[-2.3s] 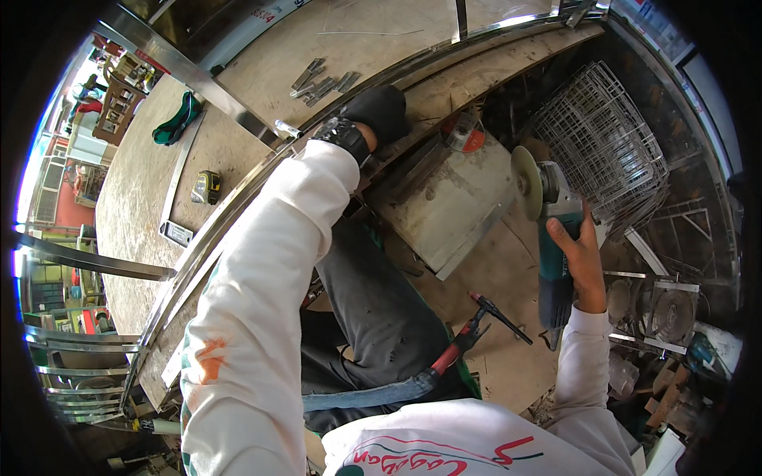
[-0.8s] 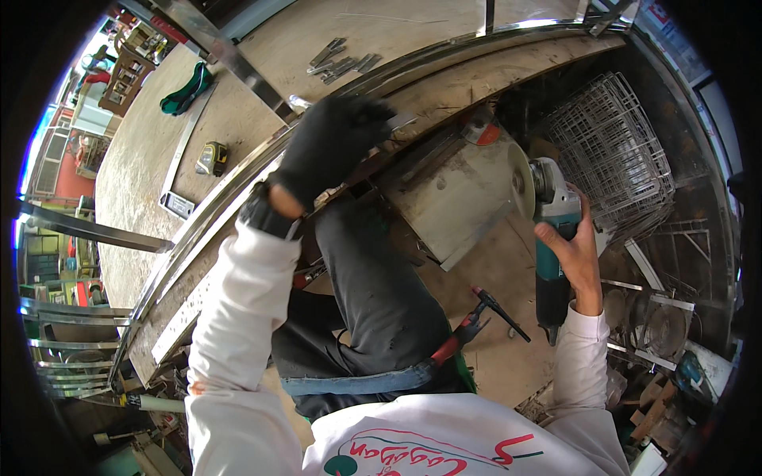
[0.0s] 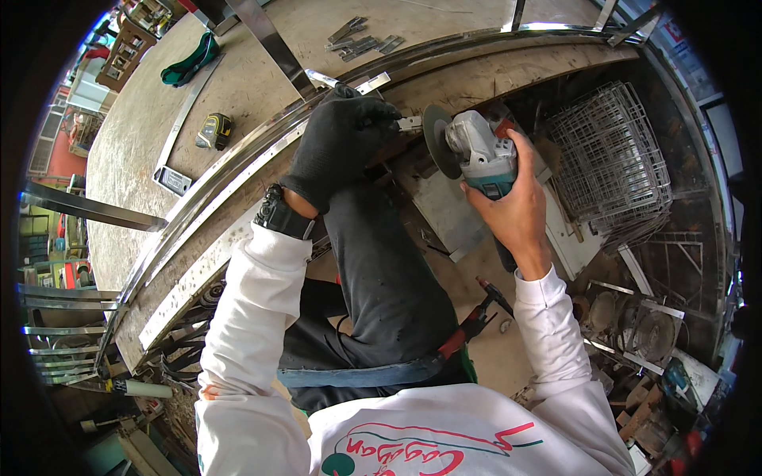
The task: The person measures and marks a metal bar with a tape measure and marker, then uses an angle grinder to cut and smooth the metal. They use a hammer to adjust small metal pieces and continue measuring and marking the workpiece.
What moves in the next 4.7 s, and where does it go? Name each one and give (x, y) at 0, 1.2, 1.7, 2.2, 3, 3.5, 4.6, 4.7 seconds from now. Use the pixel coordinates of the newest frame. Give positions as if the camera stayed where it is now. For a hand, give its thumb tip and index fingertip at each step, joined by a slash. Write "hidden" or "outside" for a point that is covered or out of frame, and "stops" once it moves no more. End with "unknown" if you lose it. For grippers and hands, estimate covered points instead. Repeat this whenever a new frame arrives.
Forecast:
teal angle grinder: (488, 169) (497, 166) (499, 175) (498, 178) (486, 178) (495, 197) (488, 182) (487, 182)
right hand: (469, 185)/(511, 129) (491, 185)/(514, 116) (499, 193)/(515, 124) (487, 195)/(514, 130) (465, 195)/(503, 140) (475, 211)/(515, 160) (470, 199)/(508, 140) (470, 198)/(507, 140)

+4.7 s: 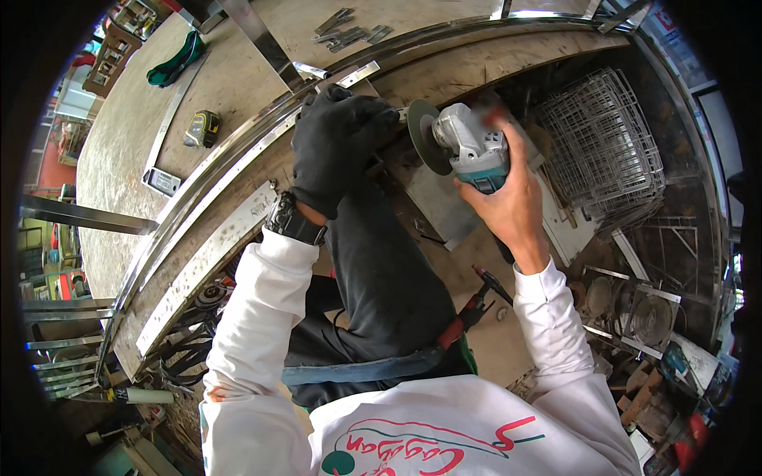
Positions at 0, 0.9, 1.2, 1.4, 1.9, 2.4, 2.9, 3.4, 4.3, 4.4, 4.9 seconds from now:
teal angle grinder: (480, 163) (487, 178) (511, 187) (513, 186) (518, 185) (536, 198) (503, 172) (489, 160) (500, 168) (497, 165) (487, 166)
small steel hinge: (400, 115) (387, 113) (382, 110) (391, 90) (390, 96) (390, 102) (390, 109) (393, 114) stops
left hand: (385, 119)/(379, 105) (368, 106)/(368, 94) (398, 117)/(361, 104) (389, 112)/(378, 101) (428, 124)/(424, 105) (368, 129)/(375, 106) (379, 122)/(377, 103) (376, 142)/(380, 118) stops
right hand: (463, 180)/(499, 120) (469, 193)/(508, 137) (490, 201)/(531, 152) (493, 204)/(534, 154) (495, 199)/(537, 151) (514, 205)/(556, 164) (482, 188)/(520, 128) (485, 180)/(500, 109) (492, 192)/(514, 121) (488, 187)/(511, 117) (493, 195)/(495, 113)

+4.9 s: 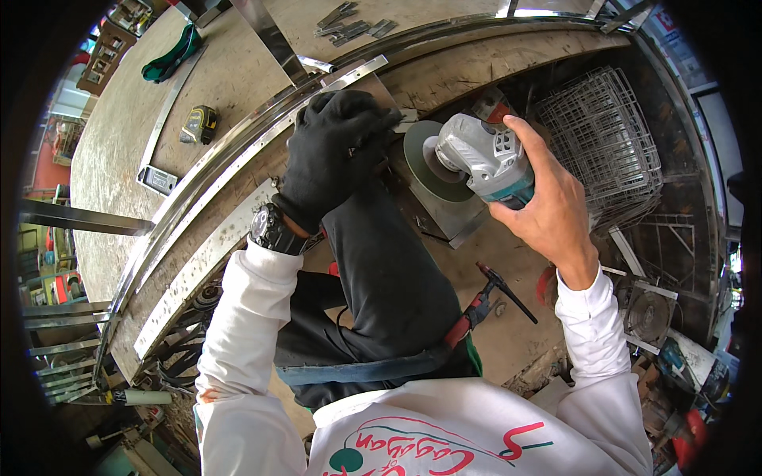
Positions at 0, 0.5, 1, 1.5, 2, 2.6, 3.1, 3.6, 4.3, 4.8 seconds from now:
teal angle grinder: (498, 171) (499, 177) (496, 142) (492, 125) (483, 116) (479, 115) (515, 141) (533, 174) (530, 179) (515, 184)
small steel hinge: (405, 120) (405, 120) (402, 122) (404, 126) (404, 125) (402, 126) (378, 109) (368, 112) (370, 127) (391, 122)
left hand: (383, 139)/(395, 119) (386, 139)/(392, 117) (379, 140)/(385, 119) (382, 141)/(389, 121) (381, 140)/(389, 122) (382, 140)/(389, 124) (378, 126)/(366, 112) (375, 119)/(382, 97) (372, 119)/(382, 103) (379, 130)/(376, 113)
right hand: (502, 200)/(508, 118) (511, 207)/(506, 124) (493, 166)/(517, 98) (498, 151)/(513, 83) (491, 140)/(501, 70) (487, 141)/(498, 71) (506, 163)/(538, 106) (517, 190)/(555, 137) (514, 196)/(550, 143) (501, 204)/(533, 139)

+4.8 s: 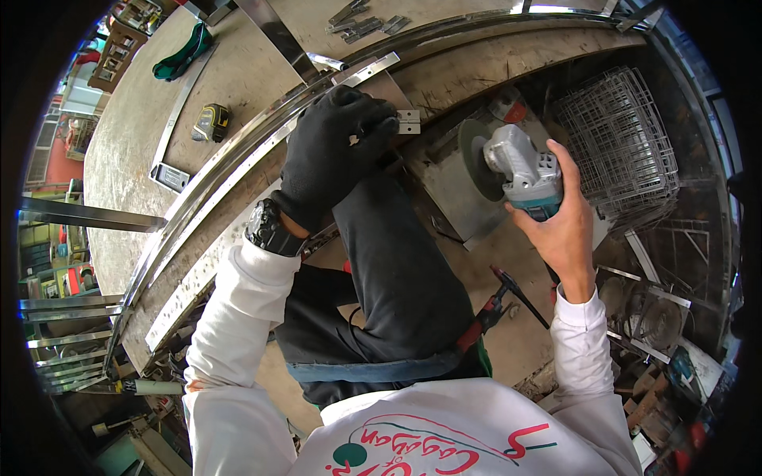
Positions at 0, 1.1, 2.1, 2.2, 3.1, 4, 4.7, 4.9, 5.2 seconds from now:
teal angle grinder: (531, 187) (498, 135) (501, 134) (502, 131) (579, 209) (566, 176) (542, 135) (548, 138) (548, 143)
small steel hinge: (405, 121) (413, 134) (411, 130) (413, 130) hidden hidden hidden hidden (370, 170)
left hand: (392, 130)/(390, 112) (398, 131)/(399, 116) (396, 131)/(399, 116) (396, 131)/(401, 117) (336, 171)/(337, 147) (496, 205)/(484, 181) (410, 180)/(413, 169) (419, 170)/(421, 159) (422, 179)/(426, 169)
right hand: (517, 207)/(550, 142) (504, 159)/(521, 90) (510, 157)/(520, 85) (510, 154)/(521, 83) (592, 203)/(571, 185) (547, 185)/(553, 177) (521, 122)/(537, 143) (525, 131)/(545, 156) (524, 140)/(539, 158)

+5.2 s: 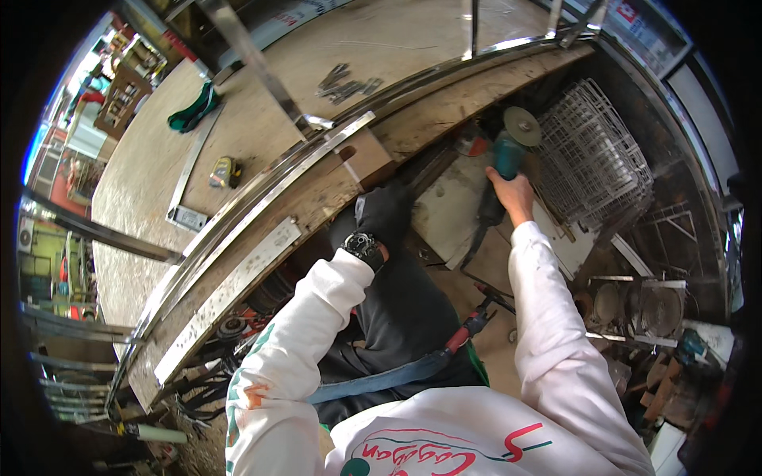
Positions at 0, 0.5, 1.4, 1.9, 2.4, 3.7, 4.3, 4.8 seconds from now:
small steel hinge: (360, 211) (336, 217) (303, 278) (320, 302) (305, 288) (267, 248) (269, 248) (260, 255)
red and black TIG welding torch: (473, 324) (473, 324) (473, 324) hidden hidden (326, 252) (315, 263) (313, 269)
left hand: (403, 214)/(406, 205) (331, 223)/(340, 224) (292, 288)/(305, 277) (308, 313)/(314, 298) (295, 298)/(297, 280) (266, 251)/(261, 241) (265, 255)/(262, 243) (247, 245)/(248, 232)
right hand: (488, 168)/(506, 182) (477, 184)/(502, 188) (486, 204)/(493, 193) (328, 306)/(327, 297) (350, 296)/(351, 283) (332, 252)/(343, 216) (314, 261)/(321, 229) (327, 260)/(324, 257)

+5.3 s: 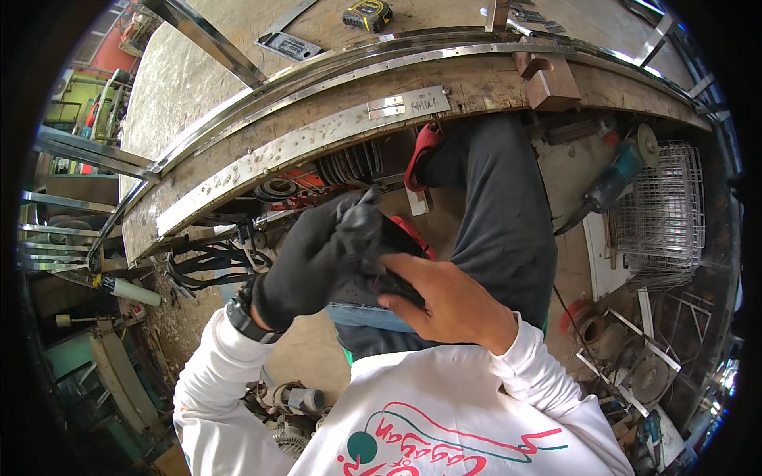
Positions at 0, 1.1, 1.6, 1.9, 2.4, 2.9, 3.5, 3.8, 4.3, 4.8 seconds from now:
red and black TIG welding torch: hidden (433, 239) (404, 229) (517, 199) (444, 234) (425, 238) (437, 280) (443, 282) (437, 284) (446, 286)
left hand: (359, 230)/(370, 199) (441, 209)/(436, 176) (436, 181)/(404, 153) (388, 164)/(374, 144) (406, 180)/(379, 150) (430, 182)/(426, 161) (390, 199)/(430, 176) (400, 203)/(443, 184) (397, 204)/(437, 189) (407, 212)/(441, 189)
right hand: (384, 301)/(384, 260) (458, 250)/(444, 231) (443, 264)/(430, 272) (533, 243)/(480, 248) (507, 251)/(464, 262) (464, 273)/(443, 292) (538, 225)/(542, 194) (541, 226)/(552, 207) (534, 231)/(543, 213) (536, 231)/(547, 213)

